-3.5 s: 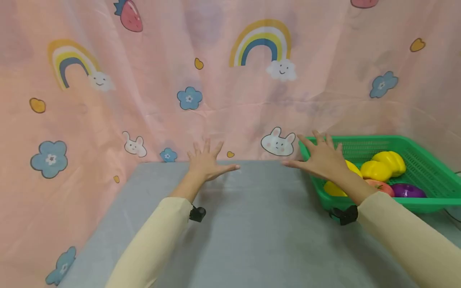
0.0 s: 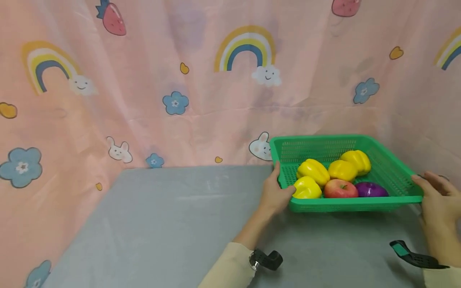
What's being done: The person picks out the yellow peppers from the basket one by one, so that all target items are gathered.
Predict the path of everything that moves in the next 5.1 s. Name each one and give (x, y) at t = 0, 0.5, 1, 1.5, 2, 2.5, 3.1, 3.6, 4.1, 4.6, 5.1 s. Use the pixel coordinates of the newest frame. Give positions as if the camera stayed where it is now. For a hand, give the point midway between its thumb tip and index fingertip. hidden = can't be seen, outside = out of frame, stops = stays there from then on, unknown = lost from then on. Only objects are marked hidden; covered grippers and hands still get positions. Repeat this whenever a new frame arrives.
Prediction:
green plastic basket: (340, 172) (312, 170) (287, 175) (268, 174) (255, 176) stops
yellow bell pepper: (307, 190) (280, 188) (254, 193) (235, 191) (221, 193) (221, 193) (221, 193) (221, 192) stops
yellow bell pepper: (313, 171) (289, 171) (266, 176) (248, 174) (237, 176) stops
yellow bell pepper: (343, 170) (318, 169) (293, 174) (275, 173) (262, 176) stops
left hand: (290, 172) (265, 172) (239, 178) (219, 176) (206, 179) (205, 179) (205, 180) (206, 179) (219, 167) (239, 183) (240, 187)
right hand: (419, 173) (385, 167) (349, 171) (330, 174) (317, 180) (315, 180) (313, 167) stops

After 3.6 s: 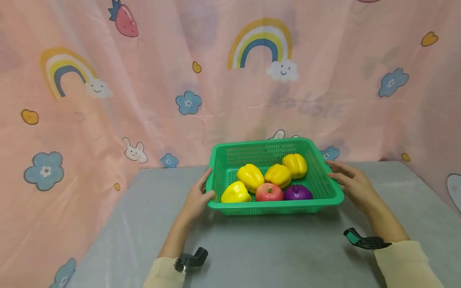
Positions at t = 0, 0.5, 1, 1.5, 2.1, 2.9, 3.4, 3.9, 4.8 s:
yellow bell pepper: (236, 194) (236, 194) (236, 194) (238, 191) (240, 189) (243, 185) (228, 171) (217, 161) (190, 152)
left hand: (220, 180) (233, 168) (253, 183) (255, 188) (253, 182) (253, 174) (238, 162) (224, 154) (195, 147)

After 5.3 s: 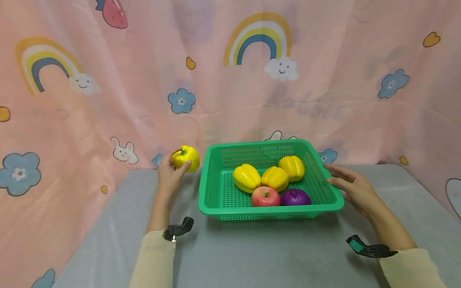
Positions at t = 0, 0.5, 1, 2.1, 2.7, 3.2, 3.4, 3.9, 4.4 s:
yellow bell pepper: (186, 158) (189, 165) (189, 170) stops
left hand: (194, 154) (197, 159) (198, 164) (196, 160) (198, 152) (211, 154) (216, 155) (233, 148) (250, 158)

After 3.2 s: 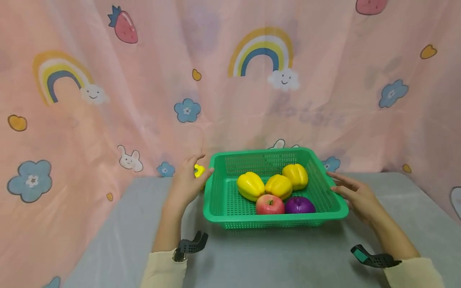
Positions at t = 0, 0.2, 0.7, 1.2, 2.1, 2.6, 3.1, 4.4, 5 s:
yellow bell pepper: (251, 186) (251, 186) (251, 186) (251, 186) (252, 184) (246, 189) (246, 192) (236, 175) (207, 165)
left hand: (216, 161) (221, 162) (237, 155) (253, 165) (258, 174) (256, 173) (258, 179) (248, 168) (218, 160)

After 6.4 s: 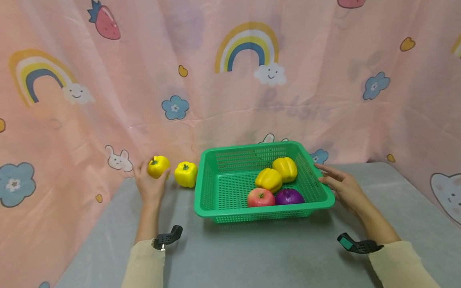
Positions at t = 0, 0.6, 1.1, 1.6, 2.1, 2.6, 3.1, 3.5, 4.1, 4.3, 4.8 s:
yellow bell pepper: (158, 167) (159, 174) (163, 177) stops
left hand: (169, 162) (169, 168) (173, 171) (172, 172) (169, 172) (168, 172) (171, 172) (171, 172) (170, 167) (176, 163) (211, 157)

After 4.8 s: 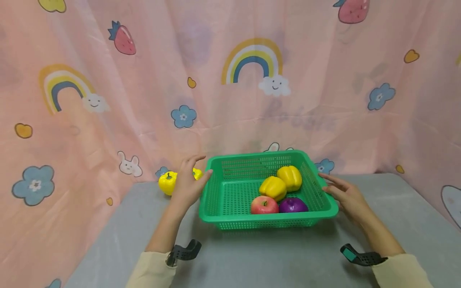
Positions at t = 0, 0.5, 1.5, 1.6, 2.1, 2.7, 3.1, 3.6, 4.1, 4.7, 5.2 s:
left hand: (216, 163) (246, 162) (281, 168) (284, 169) (286, 174) (287, 180) (286, 182) (283, 184) (282, 184) (284, 182) (287, 178)

